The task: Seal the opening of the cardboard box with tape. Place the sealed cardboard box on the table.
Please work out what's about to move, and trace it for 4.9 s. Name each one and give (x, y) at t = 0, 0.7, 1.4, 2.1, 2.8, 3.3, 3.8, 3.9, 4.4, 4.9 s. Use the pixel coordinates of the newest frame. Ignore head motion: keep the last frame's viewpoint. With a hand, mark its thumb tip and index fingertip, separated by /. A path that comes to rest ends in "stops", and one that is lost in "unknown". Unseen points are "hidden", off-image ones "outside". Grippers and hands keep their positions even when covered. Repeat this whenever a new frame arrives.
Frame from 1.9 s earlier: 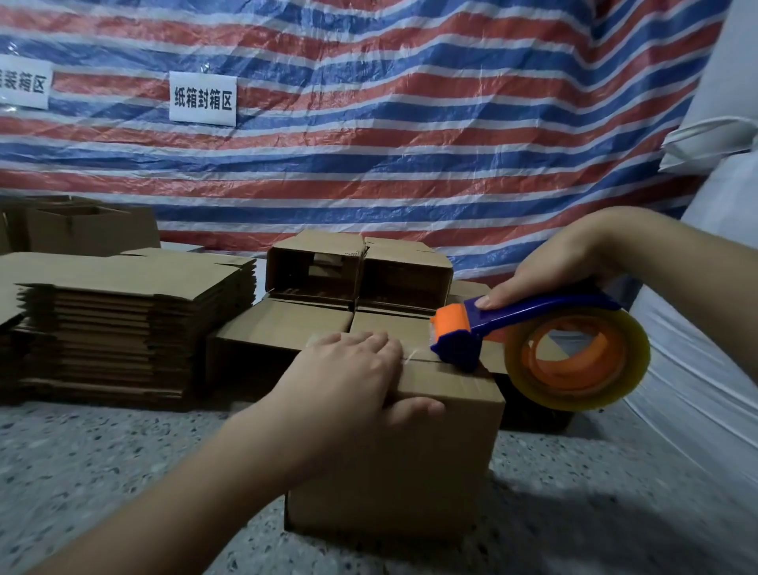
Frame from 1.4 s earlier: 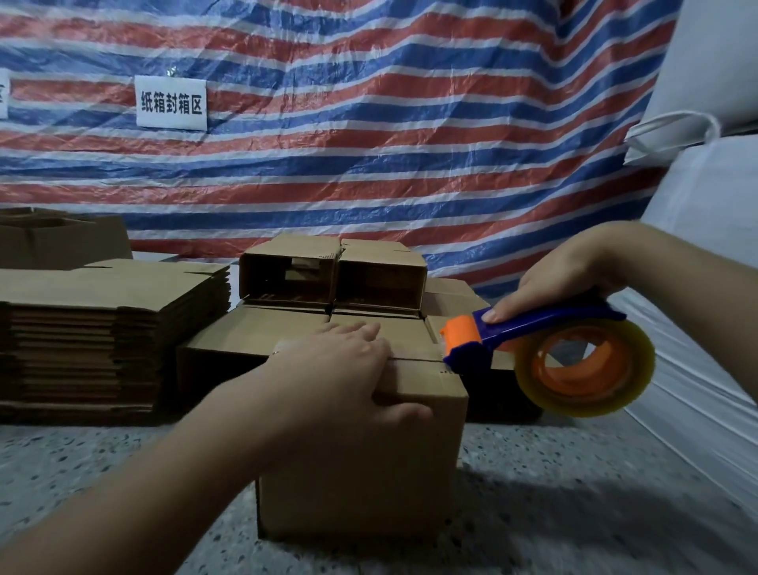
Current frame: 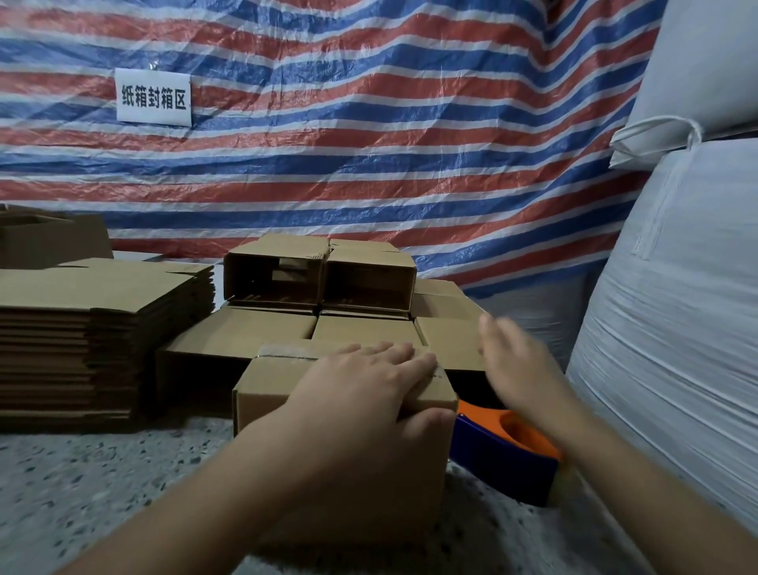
brown cardboard box: (343, 448) (346, 449) (342, 422) (390, 375) (465, 223) (432, 271) (435, 264) stops
brown cardboard box: (101, 285) (101, 285) (101, 285) (101, 285) (101, 285) (101, 285) (101, 285) (101, 285) (101, 285) (44, 273)
left hand: (456, 410)/(449, 337) (462, 413)/(444, 318) (262, 335)/(268, 325) (325, 314)/(306, 283) (436, 213)/(436, 210) (424, 264)/(401, 257) (413, 205)/(398, 214) (403, 194)/(390, 208) (245, 209)/(221, 235) (186, 297)/(160, 273)
right hand: (480, 309)/(472, 351) (448, 316)/(403, 338) (436, 317)/(414, 346) (459, 329)/(452, 367) (494, 200)/(491, 212) (461, 249)/(460, 264) (464, 224)/(467, 238) (455, 213)/(454, 227) (386, 208)/(386, 235) (311, 243)/(317, 264)

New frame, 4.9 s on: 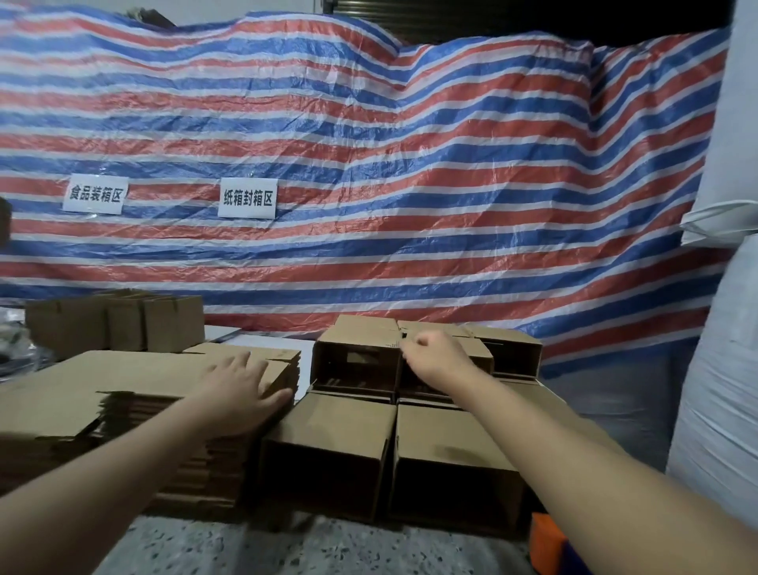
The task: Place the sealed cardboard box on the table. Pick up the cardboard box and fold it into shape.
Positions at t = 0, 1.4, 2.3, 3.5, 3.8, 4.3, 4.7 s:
brown cardboard box: (195, 372) (369, 324) (497, 516) outside outside (510, 572) outside
left hand: (290, 388)/(266, 363) (306, 202)/(312, 219) (385, 369)/(370, 367) (387, 418)/(425, 438) (385, 406)/(429, 441) (394, 430)/(427, 476) (417, 461)/(435, 481)
right hand: (404, 341)/(412, 363) (468, 226)/(454, 249) (549, 375)/(531, 386) (571, 428)/(517, 458) (579, 442)/(537, 463) (574, 456)/(536, 494) (574, 454)/(532, 480)

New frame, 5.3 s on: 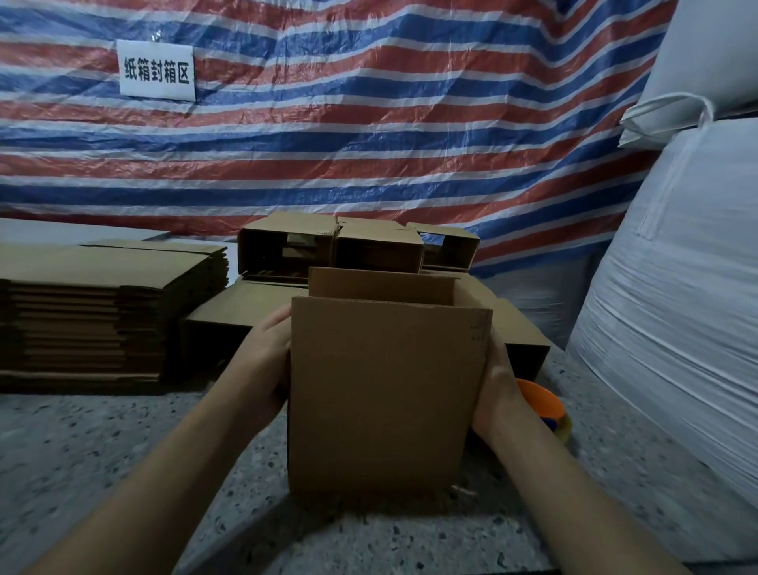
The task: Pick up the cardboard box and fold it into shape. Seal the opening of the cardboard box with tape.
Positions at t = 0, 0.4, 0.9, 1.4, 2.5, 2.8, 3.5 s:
orange and blue tape dispenser: (541, 408) (541, 408) (541, 408) hidden (514, 426) (503, 401) (436, 261)
brown cardboard box: (386, 385) (386, 385) (383, 396) (385, 402) stops
left hand: (324, 319)/(337, 325) (267, 285)/(348, 308) (309, 305)/(330, 302) (309, 308)/(308, 272) (424, 354)/(425, 312) (423, 355)/(425, 312) (403, 326)/(407, 326)
right hand: (476, 309)/(435, 333) (455, 315)/(440, 339) (473, 296)/(427, 302) (444, 319)/(433, 298) (469, 361)/(502, 383) (463, 394)/(502, 408) (413, 193)/(424, 244)

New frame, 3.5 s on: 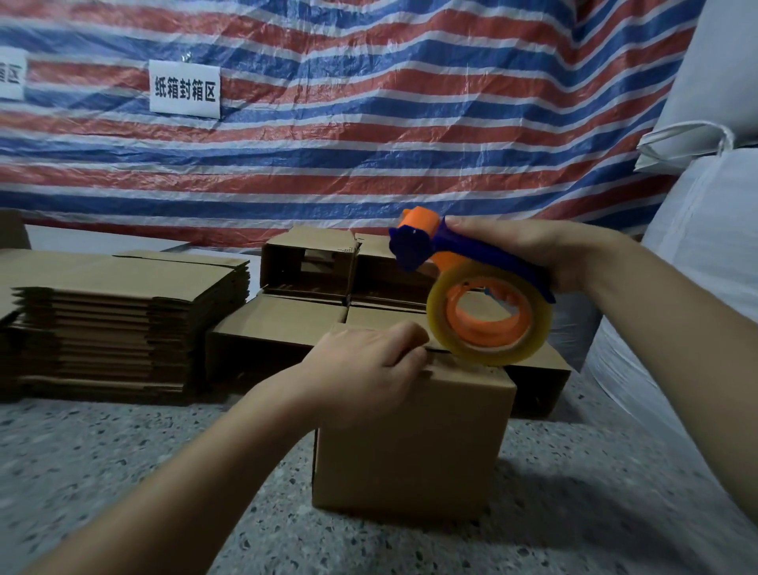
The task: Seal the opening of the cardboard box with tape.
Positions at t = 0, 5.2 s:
left hand: (431, 346)/(434, 346) (458, 396)/(428, 330)

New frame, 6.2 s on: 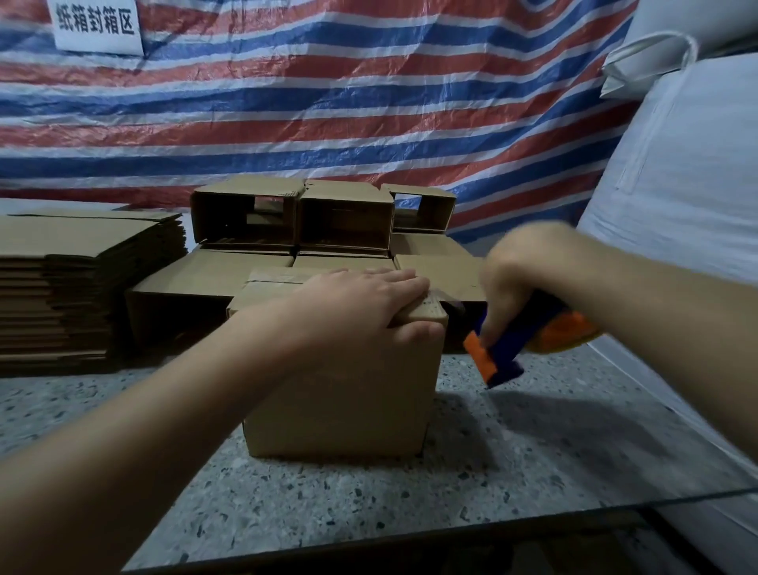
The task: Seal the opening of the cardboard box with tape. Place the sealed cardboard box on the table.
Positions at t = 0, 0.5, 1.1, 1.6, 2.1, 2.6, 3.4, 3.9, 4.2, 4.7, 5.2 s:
orange and blue tape dispenser: (527, 334) (483, 356) (494, 367) stops
brown cardboard box: (340, 370) (342, 371) (341, 369) (345, 369) (344, 368) (344, 366) (356, 387) (353, 399) (349, 387) (427, 188) (467, 176)
left hand: (441, 324)/(439, 271) (442, 322)/(438, 271) (442, 322)/(436, 267) (443, 323)/(429, 254) (445, 326)/(428, 260) (310, 209)/(306, 184) (275, 295)/(266, 349) (257, 310)/(248, 328) (265, 327)/(253, 305) (364, 107)/(369, 109) (418, 165)/(428, 135)
right hand: (481, 347)/(519, 320) (452, 348)/(499, 370) (432, 209)/(422, 228) (427, 257)/(396, 275) (433, 254)/(406, 282) (426, 258)/(397, 264) (389, 291)/(396, 321) (425, 321)/(404, 344) (418, 346)/(407, 337) (497, 147)/(471, 155) (512, 138)/(502, 148)

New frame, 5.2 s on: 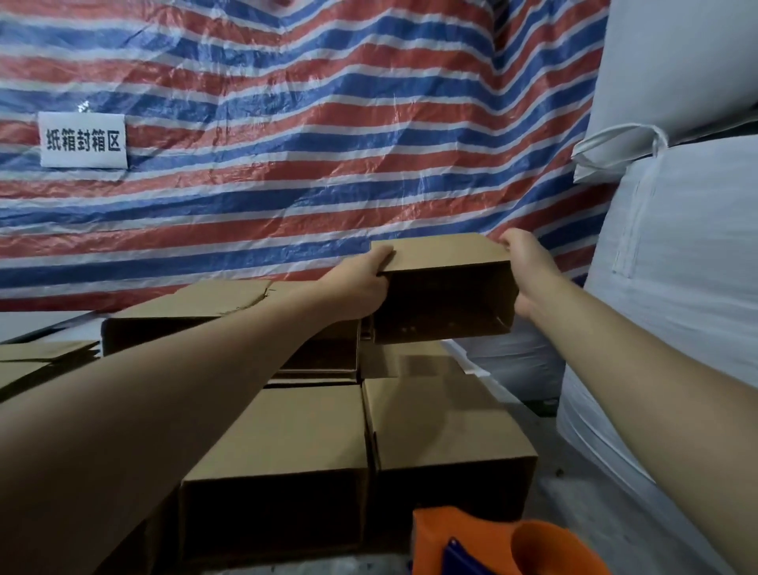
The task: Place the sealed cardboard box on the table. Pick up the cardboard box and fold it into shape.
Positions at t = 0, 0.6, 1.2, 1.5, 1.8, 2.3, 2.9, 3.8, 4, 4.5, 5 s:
brown cardboard box: (441, 286) (420, 321) (413, 326) (414, 325) (404, 326) (404, 326) (404, 326) (404, 326) (404, 326) (404, 326) hidden
flat brown cardboard box: (30, 362) (30, 362) (30, 362) (30, 362) (30, 362) (30, 362) (30, 362) outside outside outside (177, 264)
left hand: (381, 273)/(392, 238) (374, 301)/(381, 289) (384, 309)/(374, 308) (395, 310)/(379, 294) (386, 267)/(368, 270) (153, 12)/(125, 90) outside outside outside outside outside
right hand: (490, 238)/(480, 249) (456, 290)/(449, 294) (445, 305)/(440, 312) (462, 287)/(465, 296) (451, 238)/(449, 247) (371, 28)/(347, 57) (186, 84)/(143, 123) (149, 262)/(139, 305) (127, 269)/(102, 316) (105, 268)/(96, 323) (166, 96)/(213, 135)

